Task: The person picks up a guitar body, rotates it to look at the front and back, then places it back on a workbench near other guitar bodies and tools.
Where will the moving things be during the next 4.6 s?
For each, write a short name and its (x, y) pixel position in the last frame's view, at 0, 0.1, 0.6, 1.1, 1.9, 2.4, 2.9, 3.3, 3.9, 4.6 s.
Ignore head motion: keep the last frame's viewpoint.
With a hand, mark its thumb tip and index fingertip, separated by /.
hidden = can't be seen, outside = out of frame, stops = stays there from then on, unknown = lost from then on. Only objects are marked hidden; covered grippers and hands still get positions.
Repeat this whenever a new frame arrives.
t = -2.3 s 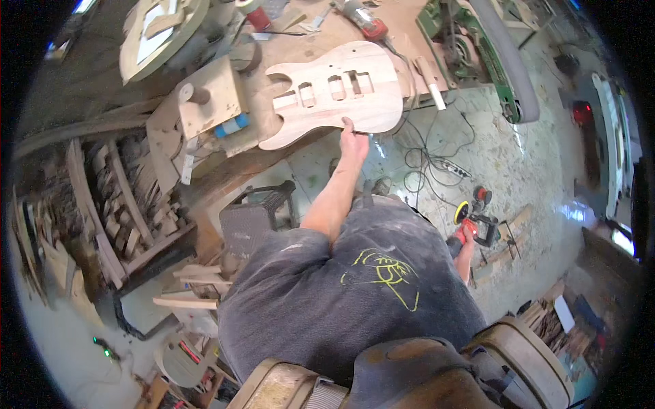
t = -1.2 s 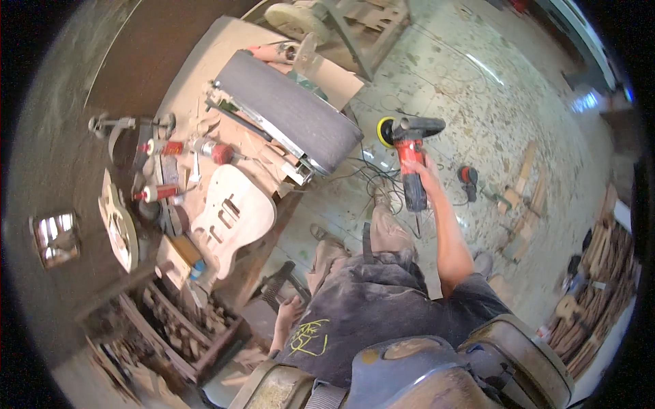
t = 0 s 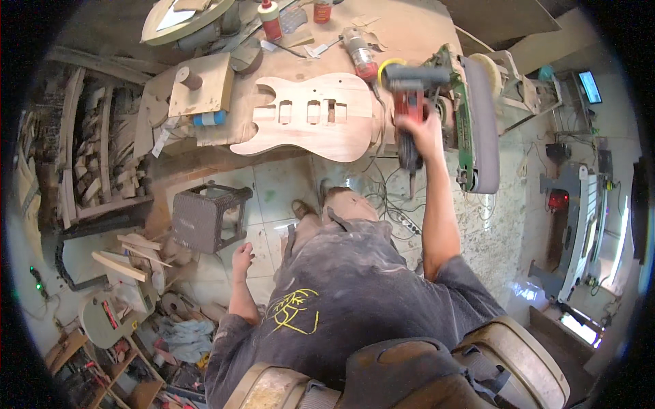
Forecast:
red and black polisher with yellow pad: (408, 107) (404, 69) (399, 33) (389, 37) (392, 46) stops
cream power cord with plug: hidden hidden hidden hidden hidden hidden hidden (185, 125) (155, 172) (276, 215)
left hand: (251, 243)/(250, 244) (251, 248)/(252, 249) (276, 279)/(279, 281) (253, 250)/(255, 253) (257, 203)/(258, 204) (280, 267)/(274, 263) (237, 197)/(231, 197) (185, 132)/(178, 121) (145, 181)/(143, 184) (293, 222)/(301, 232)
right hand: (401, 119)/(413, 104) (394, 76)/(410, 69) (389, 41)/(406, 41) (390, 45)/(406, 40) (357, 297)/(359, 297) (392, 302)/(391, 304) (405, 280)/(405, 278) (388, 277)/(390, 274) (378, 275)/(379, 274) (308, 250)/(308, 228)

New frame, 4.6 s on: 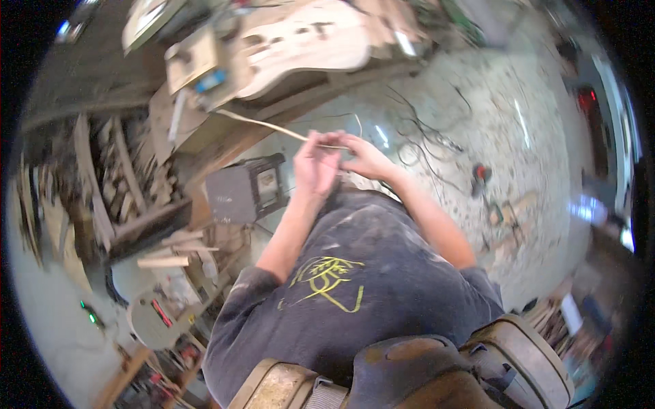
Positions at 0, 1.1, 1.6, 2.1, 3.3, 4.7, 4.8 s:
cream power cord with plug: (292, 134) (350, 178) (424, 156) (468, 173) (443, 165) (430, 160) (429, 159)
left hand: (311, 132)/(322, 138) (476, 247)/(480, 237) (464, 209)/(462, 205) (429, 162)/(424, 162) (441, 149)/(443, 141) (405, 157)/(402, 149) (405, 159)/(403, 151)
right hand: (341, 164)/(334, 143) (429, 214)/(433, 201) (496, 201)/(483, 187) (516, 168)/(512, 172) (448, 151)/(448, 157) stops

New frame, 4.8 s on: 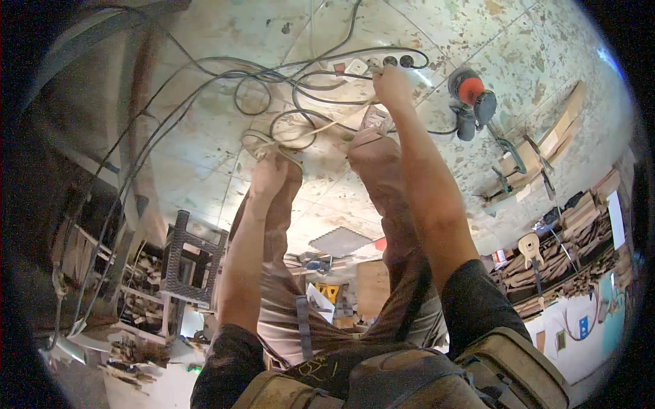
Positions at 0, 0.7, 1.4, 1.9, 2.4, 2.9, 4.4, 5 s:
unfinished wooden guitar body: (84, 327) (84, 327) (84, 327) (84, 327) (84, 327) (84, 327) (81, 282) (90, 352)
cream power cord with plug: (327, 127) (323, 133) (330, 211) (140, 201) (140, 201) (140, 201) hidden hidden
left hand: (280, 165)/(273, 143) (298, 183)/(296, 165) (293, 264)/(283, 241) (242, 316)/(225, 294) (185, 319)/(190, 303) (122, 327)/(123, 321) (126, 316)/(134, 300) (123, 348)/(120, 334)
right hand: (372, 70)/(380, 76) (368, 66)/(375, 72) (435, 159)/(439, 152) (453, 242)/(460, 240) (148, 353)/(157, 336) (108, 336)/(117, 330) (64, 293)/(67, 271) (80, 365)/(78, 327)

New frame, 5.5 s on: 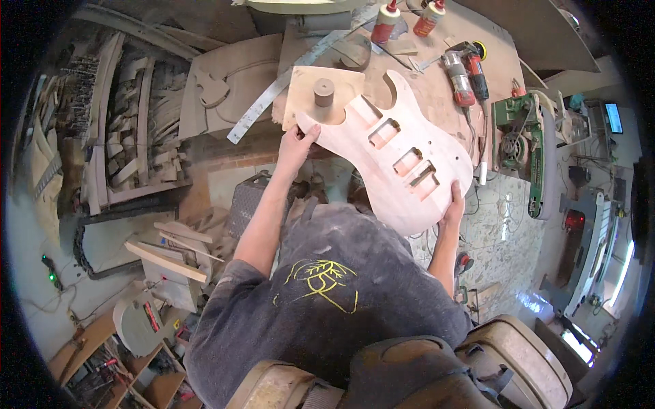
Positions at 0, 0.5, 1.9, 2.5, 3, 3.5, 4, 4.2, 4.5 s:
unfinished wooden guitar body: (397, 158) (376, 168) (368, 164) (369, 165) (367, 162) stops
left hand: (320, 127)/(317, 127) (294, 97)/(298, 90) (315, 76)/(318, 69) (313, 73)/(313, 67) stops
right hand: (456, 182)/(450, 174) (427, 209)/(418, 198) (413, 215)/(402, 207) unknown

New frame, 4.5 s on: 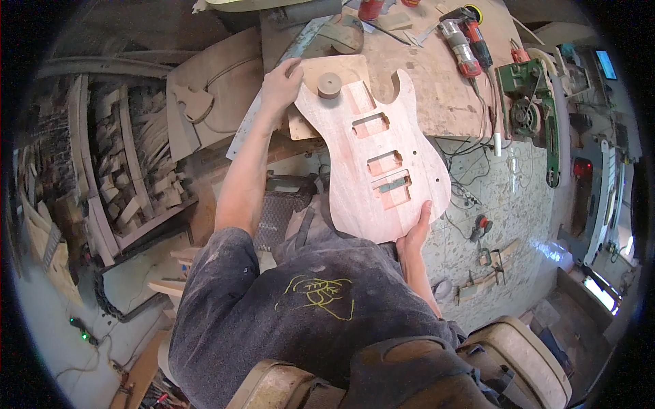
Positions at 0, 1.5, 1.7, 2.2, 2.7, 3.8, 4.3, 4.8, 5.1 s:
unfinished wooden guitar body: (381, 157) (375, 156) (377, 157) (385, 169) (391, 174) (385, 163) stops
left hand: (299, 69)/(297, 60) (286, 62)/(284, 78) (288, 62)/(286, 79) (293, 72)/(297, 82) (300, 86)/(301, 99) (301, 71)/(299, 55) (300, 67)/(297, 57) stops
right hand: (430, 203)/(419, 194) (418, 203)/(415, 195) (416, 207)/(414, 198) (422, 218)/(419, 207) (427, 221)/(423, 211) (423, 214)/(421, 204) stops

